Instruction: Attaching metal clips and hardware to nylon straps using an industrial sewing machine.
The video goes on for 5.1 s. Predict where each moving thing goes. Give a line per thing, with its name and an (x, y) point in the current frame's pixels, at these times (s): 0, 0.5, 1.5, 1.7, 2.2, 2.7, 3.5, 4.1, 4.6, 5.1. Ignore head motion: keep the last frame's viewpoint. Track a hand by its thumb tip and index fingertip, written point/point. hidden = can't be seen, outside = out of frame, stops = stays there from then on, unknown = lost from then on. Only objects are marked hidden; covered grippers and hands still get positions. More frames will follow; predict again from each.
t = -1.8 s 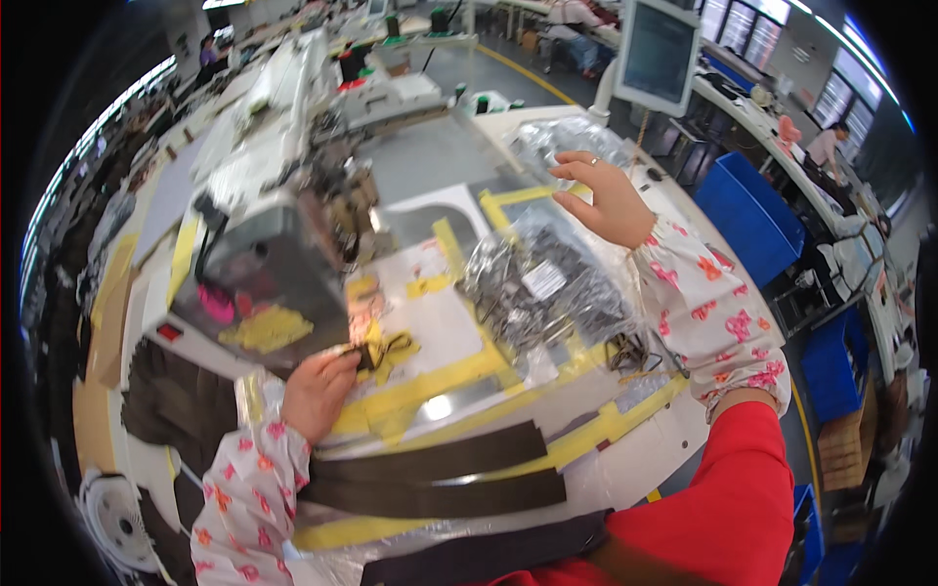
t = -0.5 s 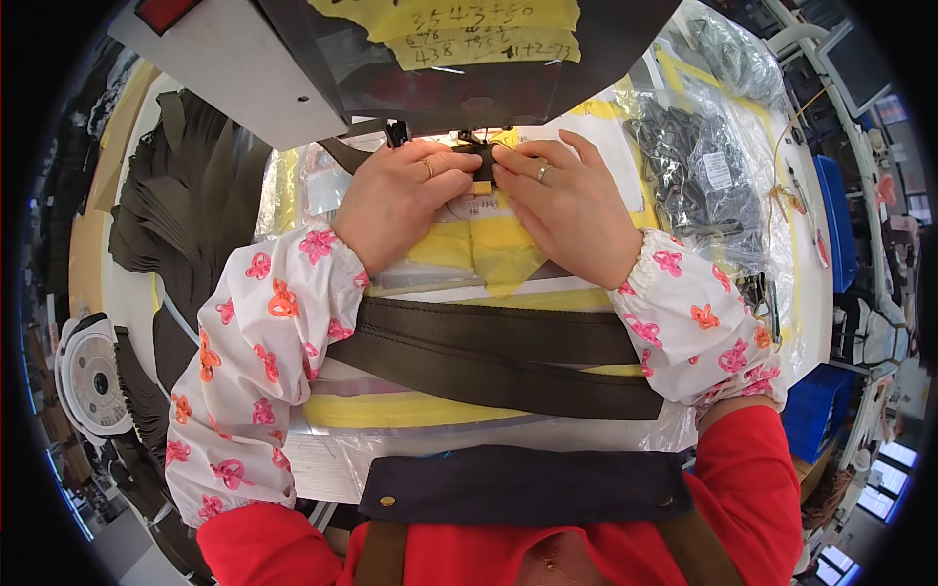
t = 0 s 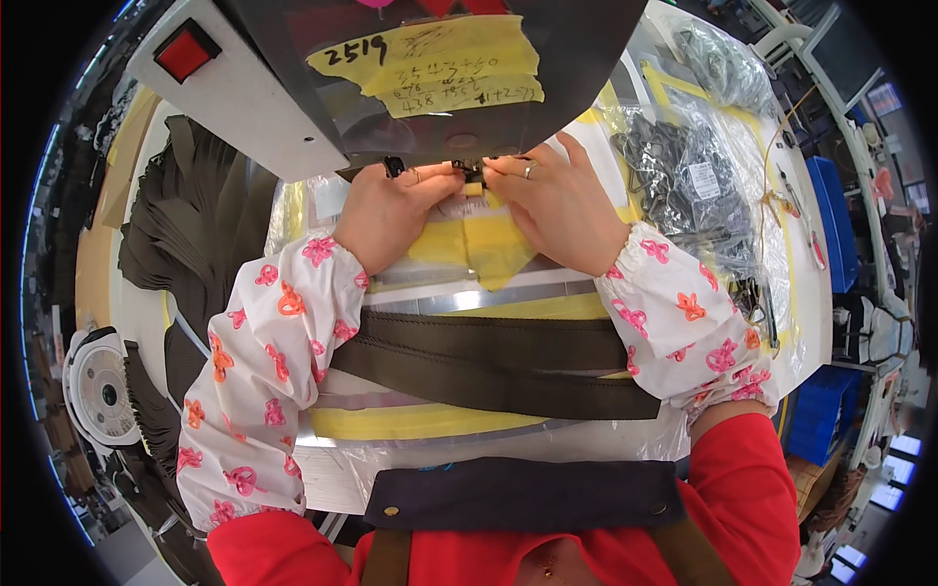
olive nylon strap with metal clip: (349, 174) (411, 170) (308, 150) (327, 133) (344, 153) stops
olive nylon strap: (498, 340) (498, 340) (498, 340) (498, 340) (519, 314) (557, 319) (593, 232) (600, 253) (406, 266) (489, 253)
metal snap hook: hidden hidden hidden hidden hidden (738, 277) (757, 265) (679, 264) (632, 259) hidden
left hand: (431, 194)/(451, 184) (378, 168)/(389, 154) (248, 130)/(242, 126) (281, 122)/(280, 110) (468, 293)/(459, 284) (570, 312)/(553, 308) (605, 247)/(587, 241) (615, 268)/(589, 266) (611, 244)/(605, 220) (497, 211)/(478, 213)
right hand: (515, 200)/(495, 182) (513, 184)/(495, 170) (367, 205)/(366, 190) (393, 196)/(372, 170) (613, 328)/(623, 306) (745, 274)/(753, 276) (744, 275)/(751, 276) (657, 260)/(681, 254) (642, 214)/(623, 219) (517, 199)/(505, 232)

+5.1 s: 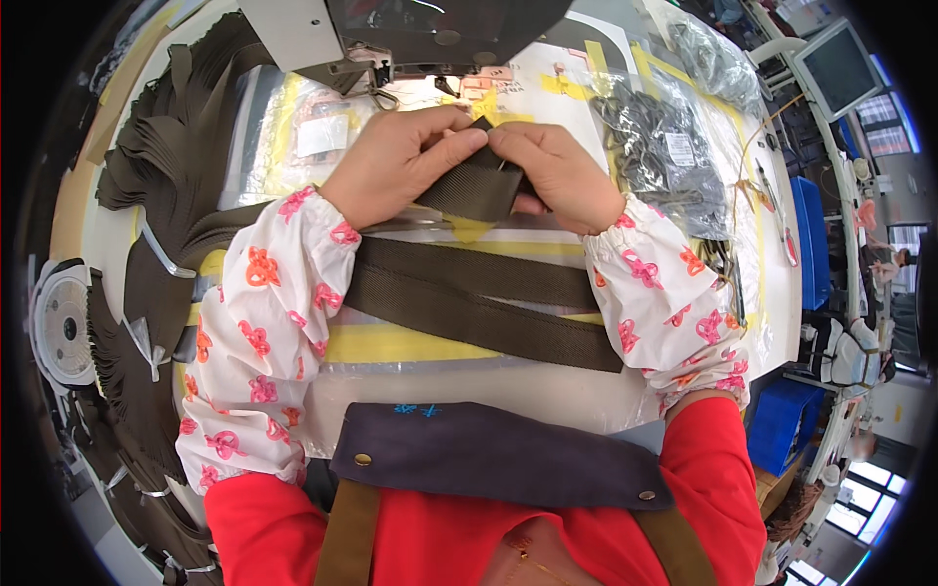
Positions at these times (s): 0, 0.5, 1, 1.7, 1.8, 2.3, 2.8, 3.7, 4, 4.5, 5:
olive nylon strap: (462, 188) (325, 181) (304, 181) (364, 139) (362, 133) (371, 99) (364, 107) (352, 93) (346, 93) (316, 110) (305, 97)
metal snap hook: hidden hidden hidden (561, 164) (560, 168) (483, 121) (513, 122) (481, 128) hidden hidden hidden
left hand: (475, 137)/(456, 143) (455, 176)/(483, 127) (473, 156)/(454, 166) (486, 196)/(498, 171) (461, 156)/(463, 131) (441, 135)/(459, 110) (429, 154)/(460, 130) (446, 153)/(467, 127) (437, 153)/(435, 145) (415, 157)/(441, 123) (416, 148)/(456, 127)
right hand: (495, 129)/(480, 161) (500, 127)/(485, 162) (492, 149)/(493, 163) (529, 111)/(502, 117) (522, 116)/(495, 122) (491, 119)/(504, 100) (497, 125)/(502, 105) (490, 149)/(493, 128) (482, 149)/(471, 124) (490, 157)/(483, 142) (495, 152)/(483, 132)

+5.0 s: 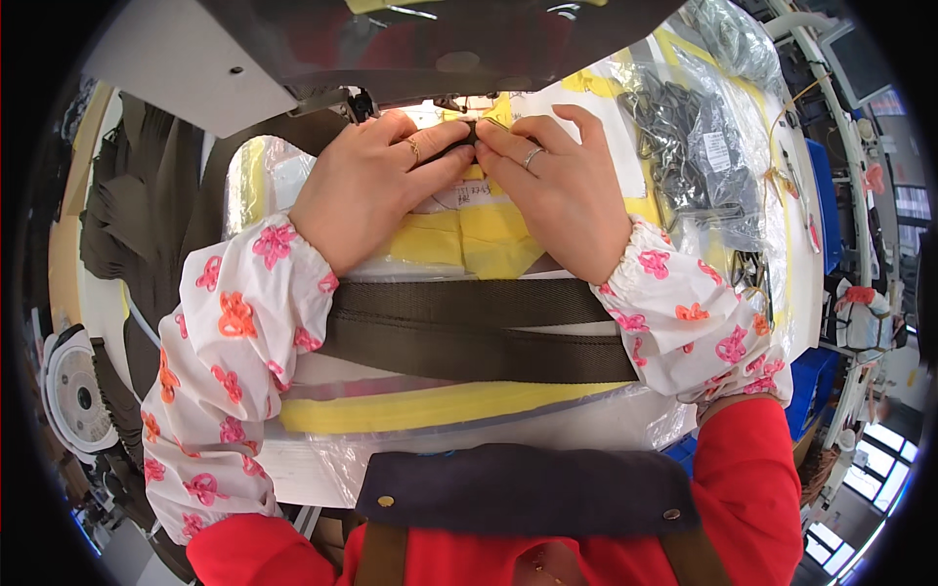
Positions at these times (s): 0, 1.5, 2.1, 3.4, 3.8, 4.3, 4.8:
olive nylon strap: (278, 127) (268, 139) (240, 145) (231, 155) (229, 157) (346, 113) (321, 132)
left hand: (419, 179)/(464, 149) (423, 157)/(445, 137) (411, 137)/(440, 119) (425, 166)/(434, 156) (412, 140)/(446, 125) (250, 98)/(242, 100) (221, 102)/(228, 90)
right hand: (513, 176)/(496, 152) (518, 161)/(499, 145) (519, 150)/(495, 127) (511, 166)/(491, 146) (513, 152)/(490, 134) (509, 123)/(489, 111) (409, 194)/(407, 177)

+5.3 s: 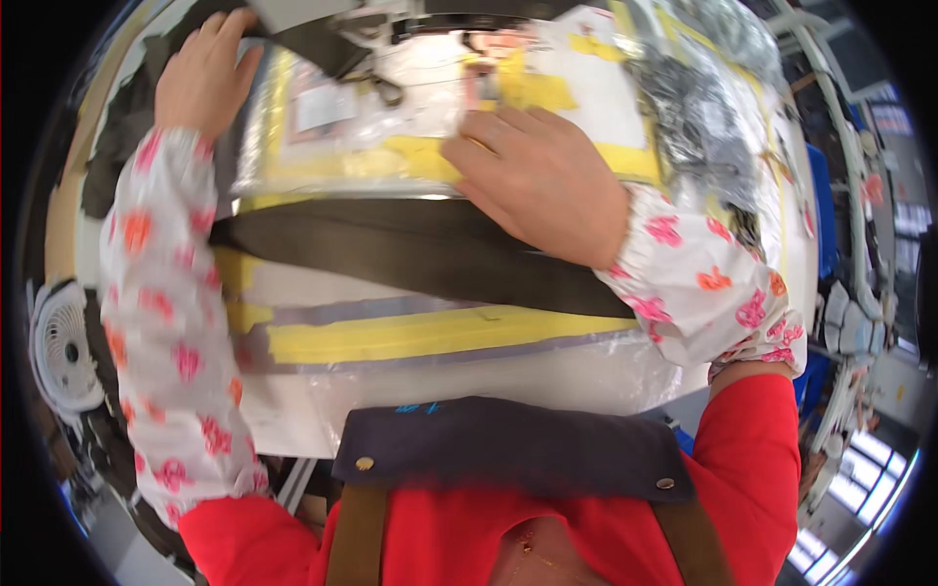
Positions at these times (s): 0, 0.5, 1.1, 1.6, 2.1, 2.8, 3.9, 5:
olive nylon strap: (403, 224) (636, 244) (656, 220) (502, 207) (457, 217) (413, 182) (322, 165) (382, 145)
metal snap hook: hidden (744, 234) (732, 215) (689, 180) (662, 186) (637, 185) hidden (589, 174)
left hand: (246, 50)/(238, 37) (592, 238)/(602, 205) (620, 218)/(610, 199) (650, 194)/(630, 185) (645, 204)/(626, 202) (618, 167)/(609, 145) (503, 142)/(529, 92) (544, 177)/(571, 149)
right hand: (467, 175)/(471, 162) (744, 244)/(750, 240) (738, 228)/(737, 222) (681, 190)/(683, 174) (670, 184)/(675, 155) (645, 147)/(636, 150) (556, 91)/(527, 126) (562, 81)/(534, 103)

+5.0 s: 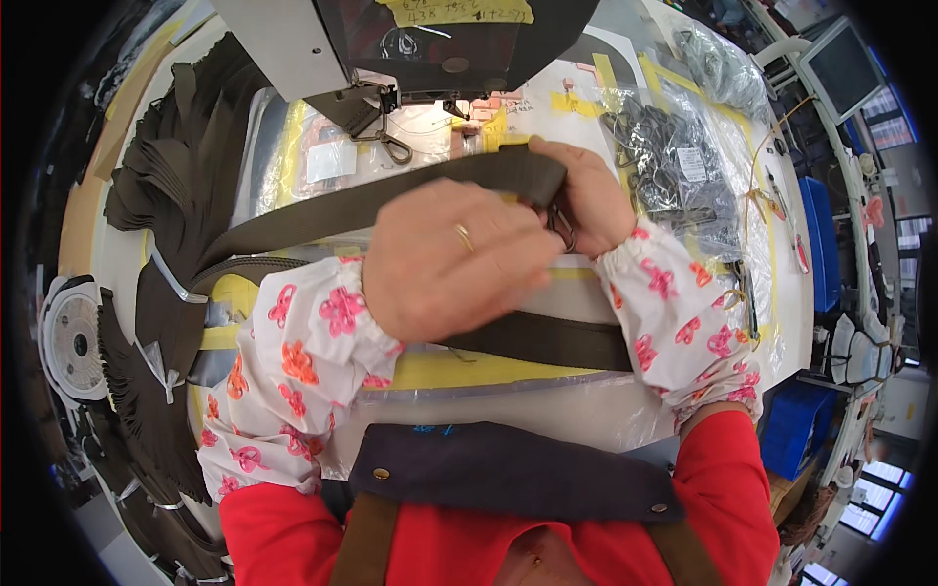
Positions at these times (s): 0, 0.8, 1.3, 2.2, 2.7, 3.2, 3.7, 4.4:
olive nylon strap: (374, 198) (374, 141) (374, 133) (351, 130) (332, 125) (328, 147) (301, 137) (304, 141)
metal snap hook: (560, 223) (504, 151) (511, 139) (484, 152) hidden hidden hidden hidden
left hand: (507, 227)/(527, 202) (438, 162)/(457, 133) (449, 174)/(470, 144) (450, 174)/(467, 149) (464, 213)/(486, 177) (421, 204)/(439, 158) (422, 176)/(451, 152) (426, 182)/(457, 158)
right hand: (535, 137)/(510, 160) (482, 160)/(510, 116) (495, 154)/(498, 116) (487, 171)/(493, 145) (496, 176)/(480, 153) (502, 176)/(482, 144) (507, 180)/(493, 153) (507, 179)/(492, 161)

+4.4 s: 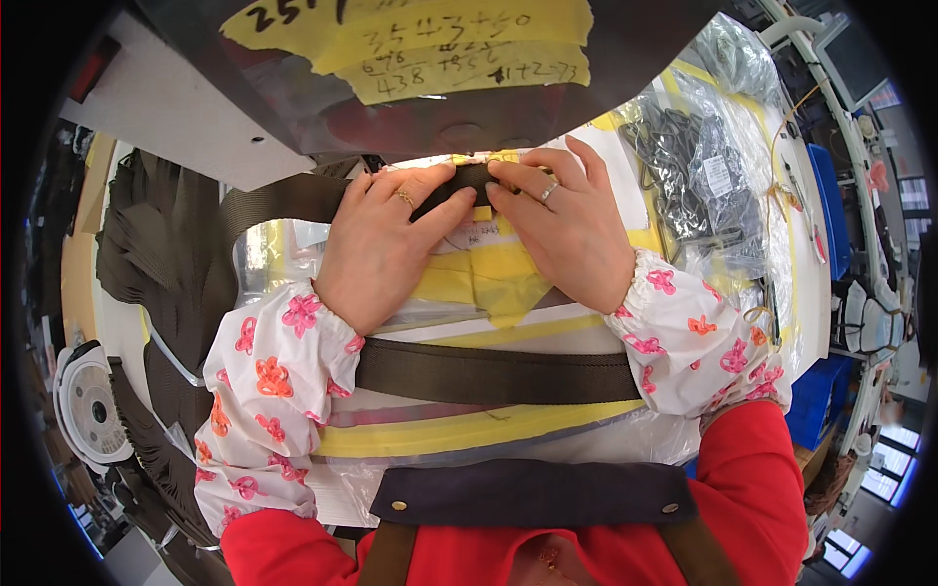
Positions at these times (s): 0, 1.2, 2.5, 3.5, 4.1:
olive nylon strap: (286, 198) (279, 192) (373, 183) (289, 198) (362, 267)
left hand: (431, 225)/(462, 195) (428, 211)/(448, 184) (313, 175)/(318, 156) (237, 168)/(237, 187) (240, 249)/(252, 222)
right hand: (521, 214)/(502, 195) (518, 202)/(499, 186) (522, 197)/(489, 172) (438, 385)/(449, 355) (766, 301)/(772, 293)

